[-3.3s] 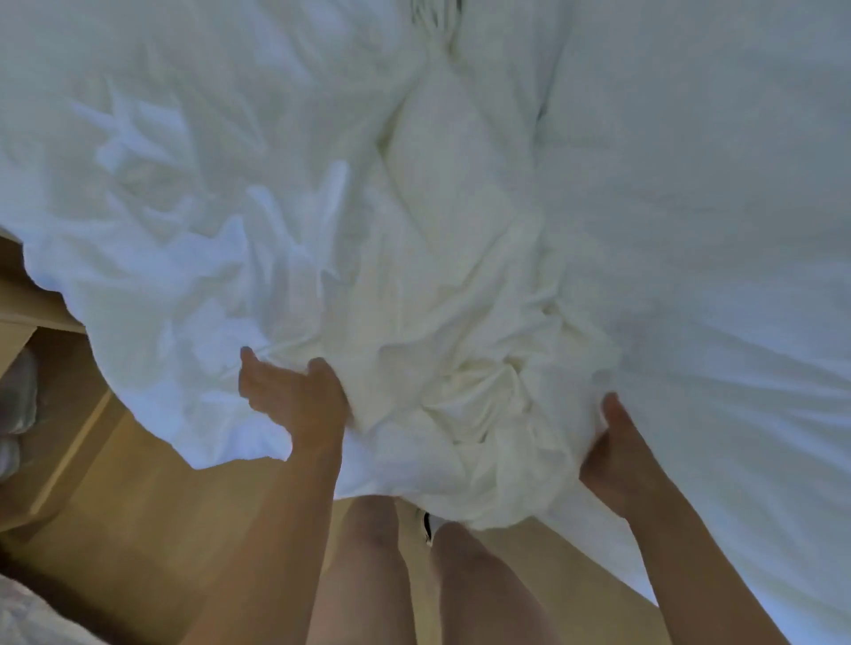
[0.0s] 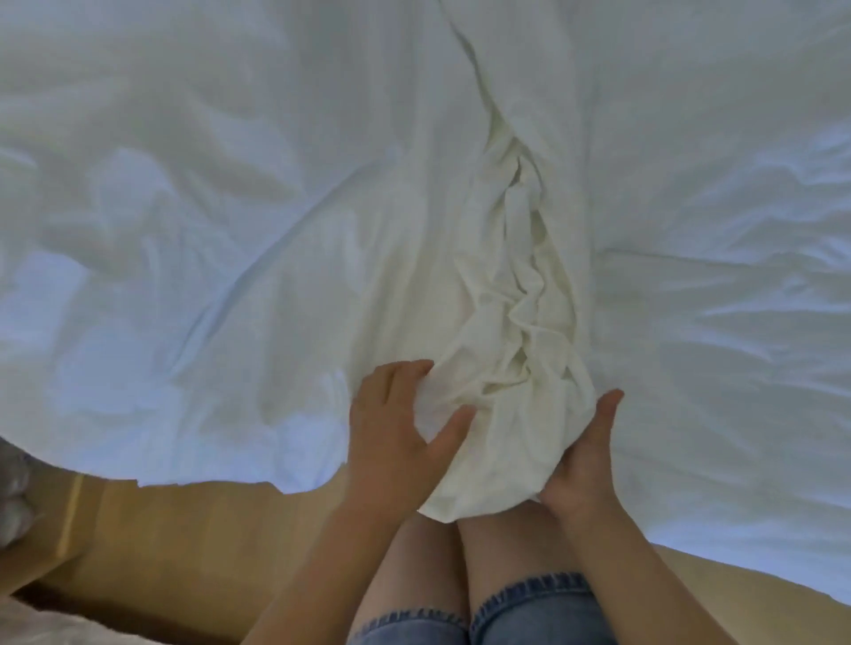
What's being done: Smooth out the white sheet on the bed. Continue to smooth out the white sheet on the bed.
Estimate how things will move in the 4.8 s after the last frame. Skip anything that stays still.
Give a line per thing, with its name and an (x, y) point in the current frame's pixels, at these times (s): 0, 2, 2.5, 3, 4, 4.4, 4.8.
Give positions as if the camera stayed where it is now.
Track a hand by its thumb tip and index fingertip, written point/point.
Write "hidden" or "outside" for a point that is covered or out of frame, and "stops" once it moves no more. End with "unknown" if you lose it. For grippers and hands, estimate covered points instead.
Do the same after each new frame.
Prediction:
white sheet: (359, 253) (333, 360) (397, 383) (470, 410) (622, 441) stops
left hand: (474, 403)/(437, 364) (408, 444)/(420, 438) unknown
right hand: (601, 379)/(524, 365) (517, 558)/(507, 490) unknown

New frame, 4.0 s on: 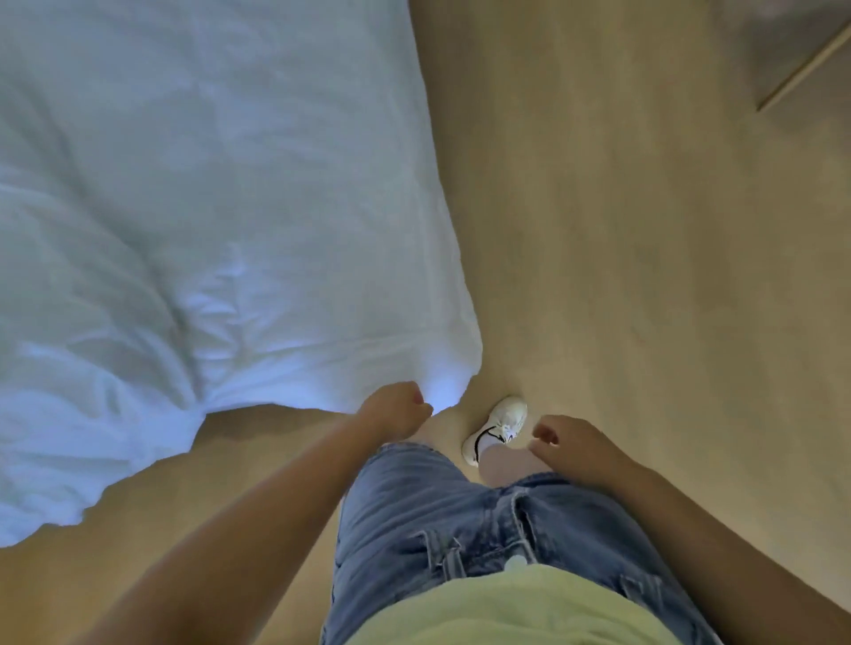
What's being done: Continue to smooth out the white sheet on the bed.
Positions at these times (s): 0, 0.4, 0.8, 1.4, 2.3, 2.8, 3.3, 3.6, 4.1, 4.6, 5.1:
white sheet: (73, 359) (73, 359) (73, 359) (73, 359) (73, 359) (73, 359) (73, 359) (73, 359) (73, 359) outside outside
left hand: (428, 404)/(423, 408) (564, 286)/(558, 296) (545, 50)/(534, 69) outside outside outside outside outside outside outside outside
right hand: (530, 440)/(535, 443) (652, 324)/(650, 330) (671, 89)/(669, 106) outside outside outside outside outside outside outside outside

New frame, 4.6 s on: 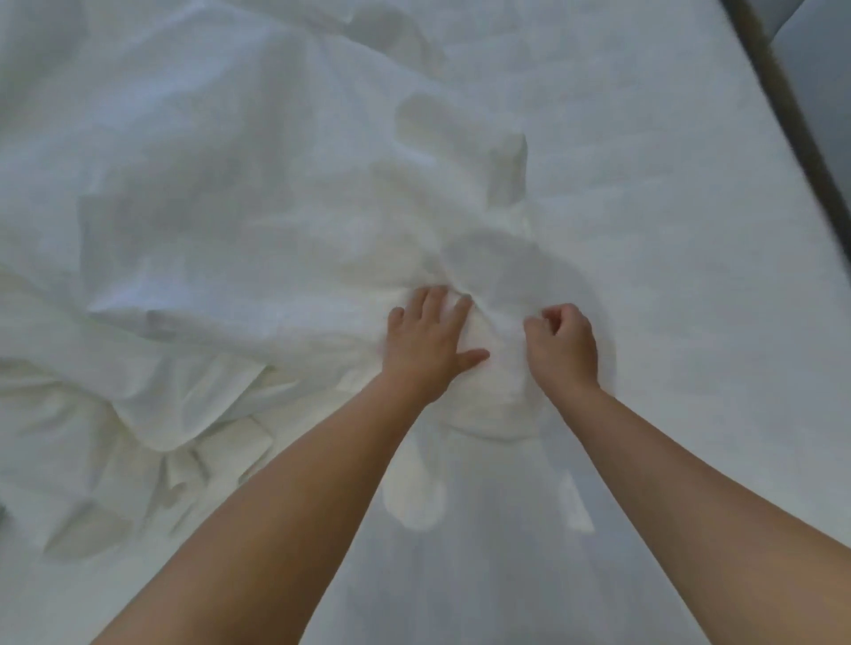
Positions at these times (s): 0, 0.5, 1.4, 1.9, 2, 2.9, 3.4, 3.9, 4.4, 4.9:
white sheet: (239, 239) (232, 235) (219, 183) (128, 176) (126, 179) (177, 161) (197, 135) (227, 131) (236, 119) (240, 122)
left hand: (482, 350)/(462, 289) (411, 258)/(388, 222) (318, 149)/(312, 174) (289, 262)/(297, 256) (292, 256)/(293, 258) (271, 117)/(281, 126) (356, 109)/(334, 138) (266, 39)/(257, 86) (380, 125)/(356, 157) (381, 63)/(353, 85)
right hand: (531, 317)/(539, 314) (451, 229)/(467, 219) (429, 196)/(433, 216) (328, 194)/(342, 184) (360, 209)/(389, 185) (402, 120)/(410, 129) (447, 157)/(452, 162) (477, 157)/(472, 168) (497, 126)/(488, 143) (444, 112)/(459, 137)

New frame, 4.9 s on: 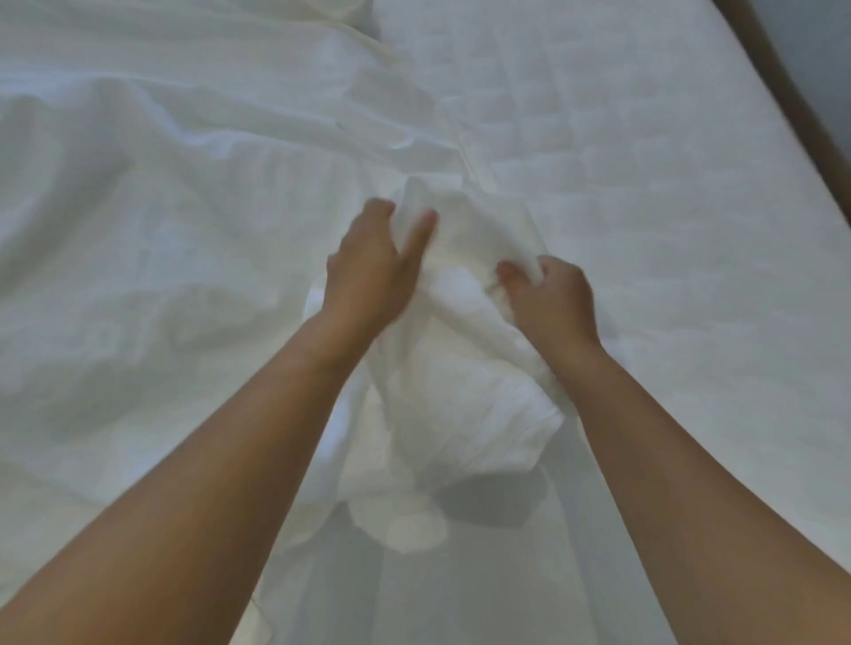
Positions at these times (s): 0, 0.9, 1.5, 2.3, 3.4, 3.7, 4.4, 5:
white sheet: (266, 259) (273, 262) (226, 300) (71, 323) (129, 313) (112, 305) (121, 292) (89, 274)
left hand: (432, 214)/(396, 223) (426, 313)/(408, 291) (401, 366)/(366, 316) (118, 419)/(87, 470) (312, 307)/(315, 272) (248, 336)/(197, 374) (294, 326)/(265, 346) (251, 218)/(213, 211)
right hand: (498, 260)/(516, 293) (419, 322)/(452, 272) (491, 348)/(495, 341) (354, 328)/(326, 321) (379, 358)/(424, 314) (334, 336)/(408, 267) (307, 351)/(295, 304) (301, 202)/(292, 217)

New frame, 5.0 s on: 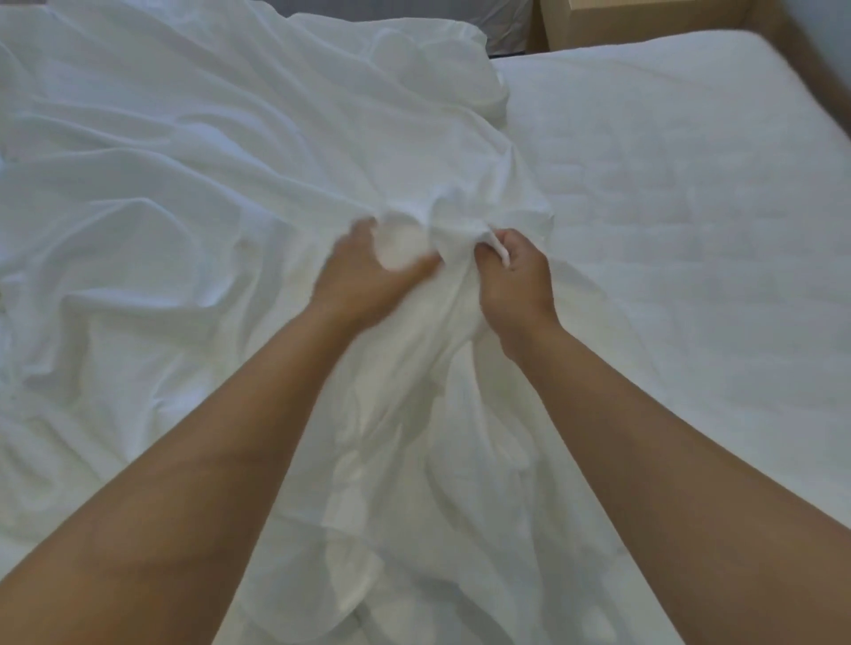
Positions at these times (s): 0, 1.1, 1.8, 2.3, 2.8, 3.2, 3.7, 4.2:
white sheet: (293, 279) (309, 269) (296, 287) (286, 387) (327, 375) (330, 353) (351, 355) (334, 366)
left hand: (434, 250)/(387, 240) (439, 352)/(403, 299) (368, 361)/(364, 341) outside (552, 582)/(485, 557) (415, 333)/(404, 335) (403, 405)/(415, 415) (491, 503)/(458, 473)
right hand: (480, 241)/(469, 253) (521, 249)/(532, 221) (384, 301)/(384, 291) (519, 520)/(511, 545) (615, 516)/(624, 510) (568, 504)/(604, 479) (534, 497)/(543, 494) (666, 485)/(644, 476)

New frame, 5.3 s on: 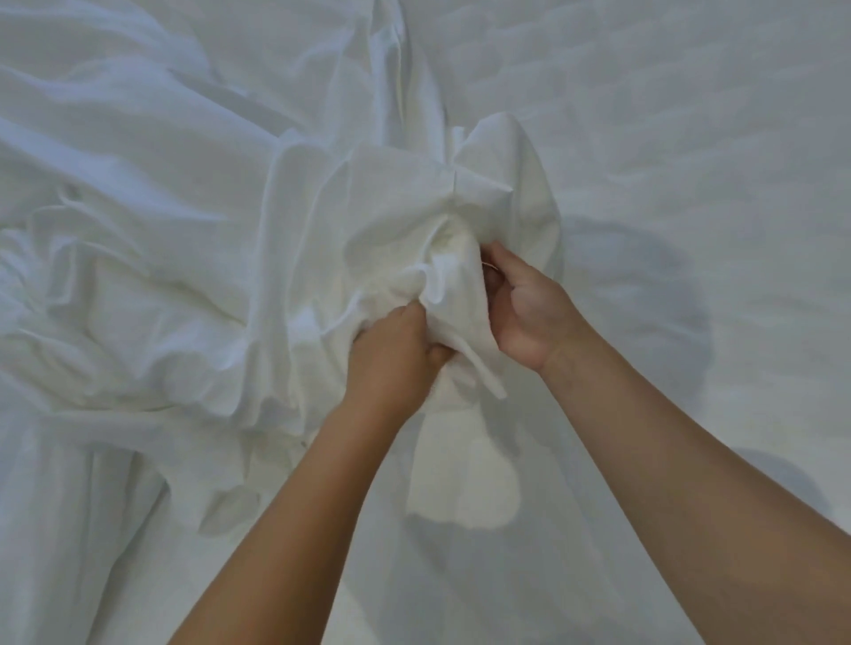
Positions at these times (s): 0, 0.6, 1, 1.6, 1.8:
white sheet: (266, 239) (272, 236) (276, 235) (217, 248) (192, 243)
left hand: (459, 331)/(429, 316) (450, 330)/(420, 341) (436, 344)/(405, 353) (396, 370)/(381, 380) (357, 341)/(405, 403)
right hand: (481, 249)/(448, 261) (507, 263)/(520, 318) (508, 333)/(521, 352) (398, 305)/(392, 302) (381, 328)/(398, 333)

